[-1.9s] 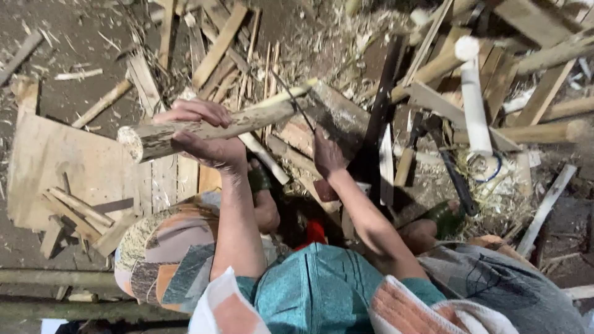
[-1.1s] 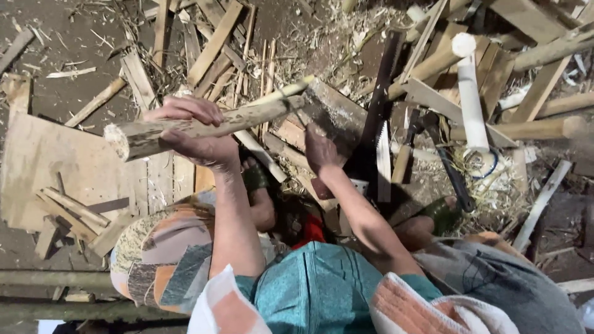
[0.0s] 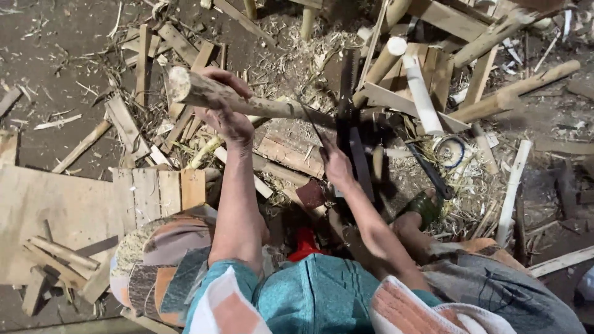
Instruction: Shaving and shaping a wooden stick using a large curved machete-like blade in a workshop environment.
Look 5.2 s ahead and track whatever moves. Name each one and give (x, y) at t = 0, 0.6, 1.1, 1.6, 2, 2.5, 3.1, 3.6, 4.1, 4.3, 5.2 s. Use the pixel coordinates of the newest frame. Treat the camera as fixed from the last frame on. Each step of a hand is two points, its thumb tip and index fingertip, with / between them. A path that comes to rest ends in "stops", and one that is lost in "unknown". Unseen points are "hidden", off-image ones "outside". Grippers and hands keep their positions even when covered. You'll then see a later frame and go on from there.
peeled wooden stick: (243, 102) (234, 99) (227, 95) (230, 98) (230, 96) (219, 103) (218, 107) (221, 103) (213, 108) (211, 105) (206, 103)
curved machete-like blade with long handle: (316, 130) (302, 125) (307, 124) (291, 126) (295, 123) (306, 125) (294, 127) (294, 121) (300, 124) (295, 125) (311, 127)
left hand: (211, 100)/(228, 78) (194, 106)/(214, 77) (196, 107)/(215, 78) (188, 110)/(207, 79) (194, 111)/(214, 80) (143, 100)/(154, 76) (160, 95)/(165, 97) (160, 98)/(168, 96) (138, 98)/(147, 96) (131, 94)/(145, 98) (129, 93)/(140, 94)
right hand: (318, 149)/(317, 135) (310, 150)/(305, 135) (316, 146)/(315, 142) (303, 148)/(298, 145) (302, 144)/(298, 132) (312, 137)/(314, 149) (307, 151)/(299, 135) (303, 142)/(302, 128) (310, 149)/(312, 149) (303, 145)/(299, 131) (316, 150)/(315, 136)

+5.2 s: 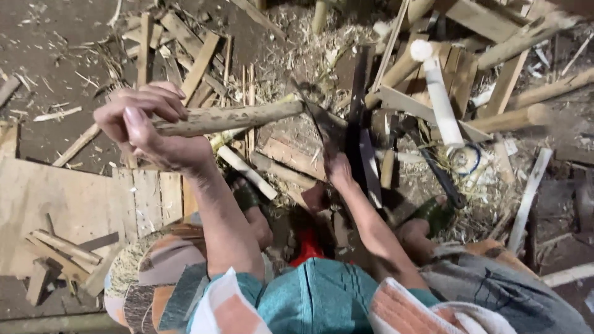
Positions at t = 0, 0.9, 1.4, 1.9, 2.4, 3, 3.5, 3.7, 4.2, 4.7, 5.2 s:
curved machete-like blade with long handle: (319, 130) (319, 131) (319, 129) (301, 126) (317, 131) (324, 131) (313, 134) (260, 124) (303, 126) (324, 130) (294, 129)
left hand: (129, 110)/(142, 111) (111, 113)/(130, 110) (114, 111)/(131, 108) (127, 117)/(145, 116) (115, 114)/(132, 114) (110, 107)/(123, 110) (112, 128)/(130, 115) (114, 135)/(134, 108) (112, 140)/(135, 103) (100, 127)/(126, 102) (109, 124)/(132, 105)
right hand: (324, 154)/(323, 140) (324, 151)/(322, 152) (324, 154)/(322, 146) (317, 154)/(309, 137) (322, 157)/(321, 156) (327, 160)/(330, 162) (315, 152)/(315, 139) (290, 154)/(282, 136) (318, 155)/(314, 140) (327, 161)/(327, 162) (309, 152)/(304, 135)

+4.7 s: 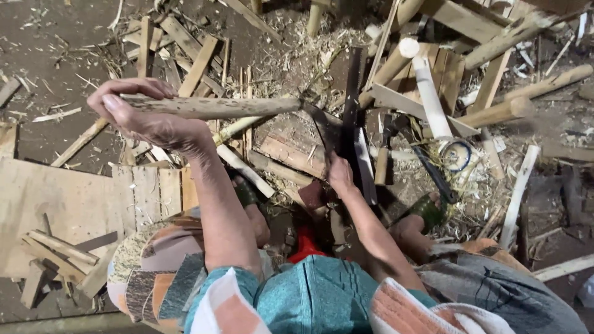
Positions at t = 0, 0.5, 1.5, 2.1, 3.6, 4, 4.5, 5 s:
peeled wooden stick: (209, 108) (214, 107) (205, 101) (207, 99) (203, 99) (204, 98) (202, 90) (213, 100)
curved machete-like blade with long handle: (323, 130) (294, 128) (320, 131) (326, 127) (303, 128) (300, 126) (311, 125) (322, 128)
left hand: (110, 113)/(134, 91) (119, 110)/(140, 95) (117, 118)/(132, 85) (122, 121)/(127, 81) (121, 123)/(125, 82) (119, 120)/(127, 81) (113, 97)/(120, 71) (118, 103)/(132, 72)
right hand: (327, 159)/(326, 161) (309, 150)/(304, 133) (329, 161)/(328, 158) (332, 159)/(332, 158) (314, 156)/(311, 137) (314, 156)/(312, 135) (321, 153)/(320, 142) (330, 158)/(330, 154)

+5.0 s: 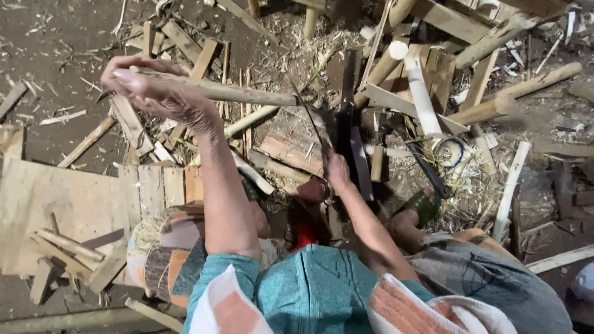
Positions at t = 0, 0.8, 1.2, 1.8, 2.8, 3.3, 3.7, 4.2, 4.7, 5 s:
peeled wooden stick: (212, 91) (170, 153) (199, 178) (224, 159) (253, 136) (250, 125) (266, 113) (262, 111) (256, 111) (256, 112)
curved machete-like blade with long handle: (316, 128) (437, 84) (525, 95) (512, 93) (348, 97) (320, 131) (327, 130) (317, 130) stops
left hand: (125, 91)/(138, 64) (20, 170)/(51, 130) outside (23, 186)/(38, 136) (210, 128)/(203, 110) (200, 128)/(210, 108) (212, 115)/(249, 105) (185, 106)/(224, 104) (179, 106)/(218, 105) (180, 108)/(219, 107)
right hand: (324, 156)/(324, 153) (389, 126)/(398, 106) (454, 149)/(435, 124) (426, 140)/(427, 134) (344, 138)/(344, 130) (327, 154)/(325, 148) (338, 156)/(334, 141) (324, 160)/(323, 146) (320, 158)/(318, 147) (319, 157)/(319, 160)

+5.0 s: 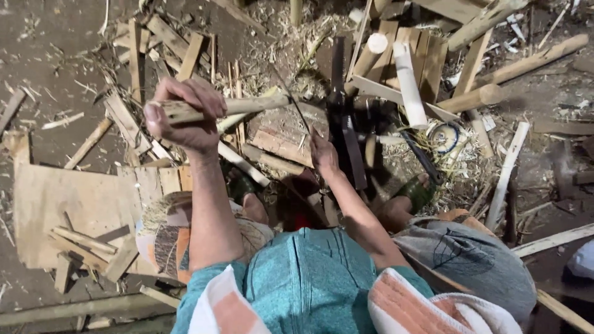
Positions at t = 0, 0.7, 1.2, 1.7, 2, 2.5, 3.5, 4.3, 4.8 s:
peeled wooden stick: (228, 106) (217, 107) (220, 105) (215, 103) (221, 108) (218, 104) (211, 104) (216, 108) (200, 118)
curved machete-like blade with long handle: (302, 115) (305, 117) (299, 116) (305, 113) (302, 116) (297, 114) (296, 120) (308, 119) (319, 96)
left hand: (145, 109)/(188, 103) (132, 107)/(178, 101) (135, 107)/(181, 101) (126, 109)/(174, 97) (138, 112)/(182, 104) (132, 108)/(176, 97) (116, 114)/(160, 96) (126, 110)/(172, 103) (82, 132)/(135, 121)
right hand: (309, 142)/(310, 144) (311, 144)/(311, 136) (310, 144)/(310, 133) (315, 145)/(314, 131) (310, 144)/(308, 130) (310, 149)/(307, 134) (305, 148)/(306, 136) (313, 151)/(313, 147) (331, 125)/(328, 114)

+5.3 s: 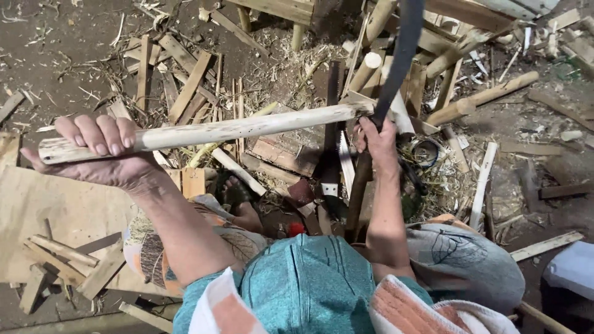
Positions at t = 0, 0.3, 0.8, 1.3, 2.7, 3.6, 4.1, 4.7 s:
peeled wooden stick: (209, 133) (214, 136) (200, 136) (183, 150) (230, 128) stops
curved machete-like blade with long handle: (390, 88) (411, 90) (340, 107) (356, 100) (248, 127) (277, 133) (277, 135) (276, 139)
left hand: (23, 158)/(77, 153) (14, 168)/(71, 162) (10, 197)/(72, 174) (24, 205)/(83, 182) (180, 123)/(199, 125) (173, 133)/(188, 131) (172, 129)/(185, 123) (177, 124)/(196, 124)
right hand: (364, 120)/(366, 119) (378, 125)/(382, 103) (335, 151)/(331, 157) (343, 133)/(341, 141) (274, 164)/(278, 162) (283, 160)/(287, 160) stops

